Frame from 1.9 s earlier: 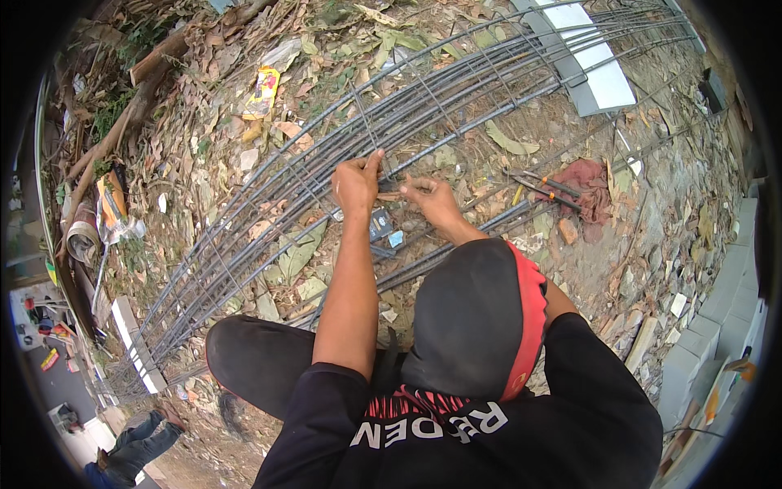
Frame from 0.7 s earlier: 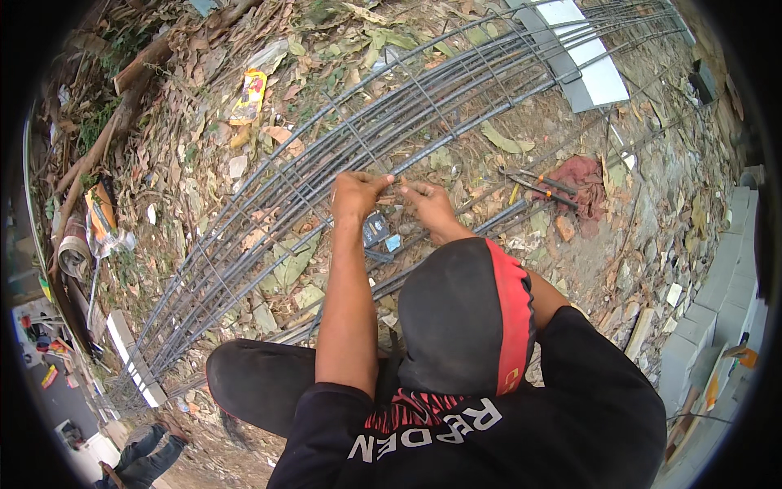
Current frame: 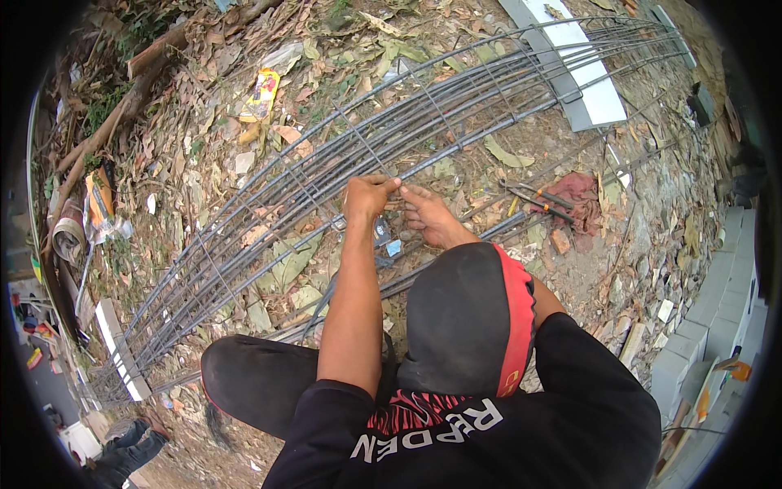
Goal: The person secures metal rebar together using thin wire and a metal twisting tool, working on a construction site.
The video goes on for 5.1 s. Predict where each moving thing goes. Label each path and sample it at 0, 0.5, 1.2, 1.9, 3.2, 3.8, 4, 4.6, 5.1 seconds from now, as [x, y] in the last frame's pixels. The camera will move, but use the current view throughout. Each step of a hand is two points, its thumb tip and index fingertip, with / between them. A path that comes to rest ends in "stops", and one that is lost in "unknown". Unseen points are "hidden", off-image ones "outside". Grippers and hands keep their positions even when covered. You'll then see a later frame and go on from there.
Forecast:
metal pliers with orange and black handles: [535, 198] [535, 198] [535, 198] [535, 198] [535, 198] [535, 198] [535, 198] [531, 196] [505, 193]
right hand: [403, 187]/[401, 194] [406, 170]/[406, 162] [398, 179]/[399, 172] [422, 184]/[431, 177] [410, 202]/[414, 200] [408, 182]/[413, 177] [415, 198]/[417, 212] [544, 212]/[545, 193] [507, 226]/[514, 212]

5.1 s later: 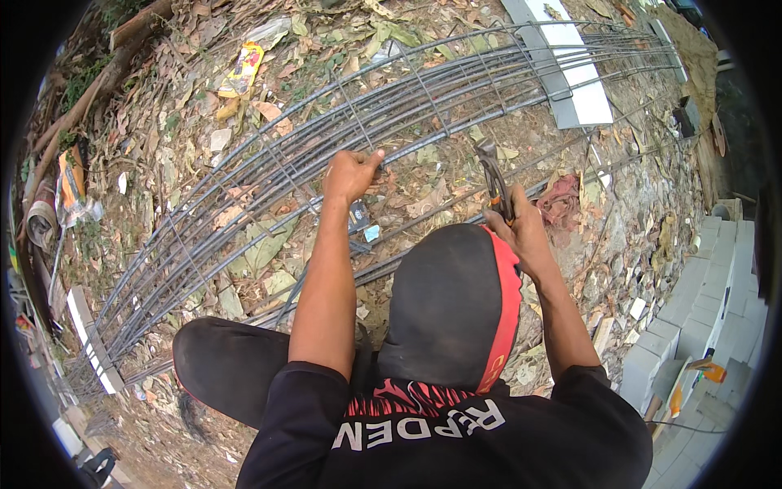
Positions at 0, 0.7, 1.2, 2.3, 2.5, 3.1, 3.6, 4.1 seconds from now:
metal pliers with orange and black handles: [495, 183] [419, 193] [414, 197] [410, 200] [409, 195] [412, 192] [404, 185] [405, 197]
right hand: [492, 217]/[500, 203] [442, 221]/[426, 193] [408, 234]/[418, 203] [418, 222]/[427, 210] [418, 228]/[424, 205] [434, 226]/[427, 179] [432, 216]/[427, 178] [406, 223]/[409, 223]

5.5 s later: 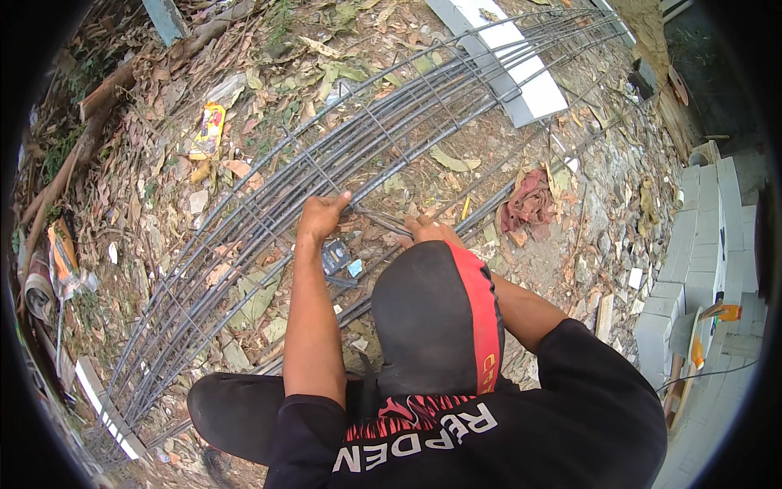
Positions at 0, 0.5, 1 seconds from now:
right hand: [406, 237]/[412, 224] [397, 247]/[406, 231] [390, 241]/[392, 250]

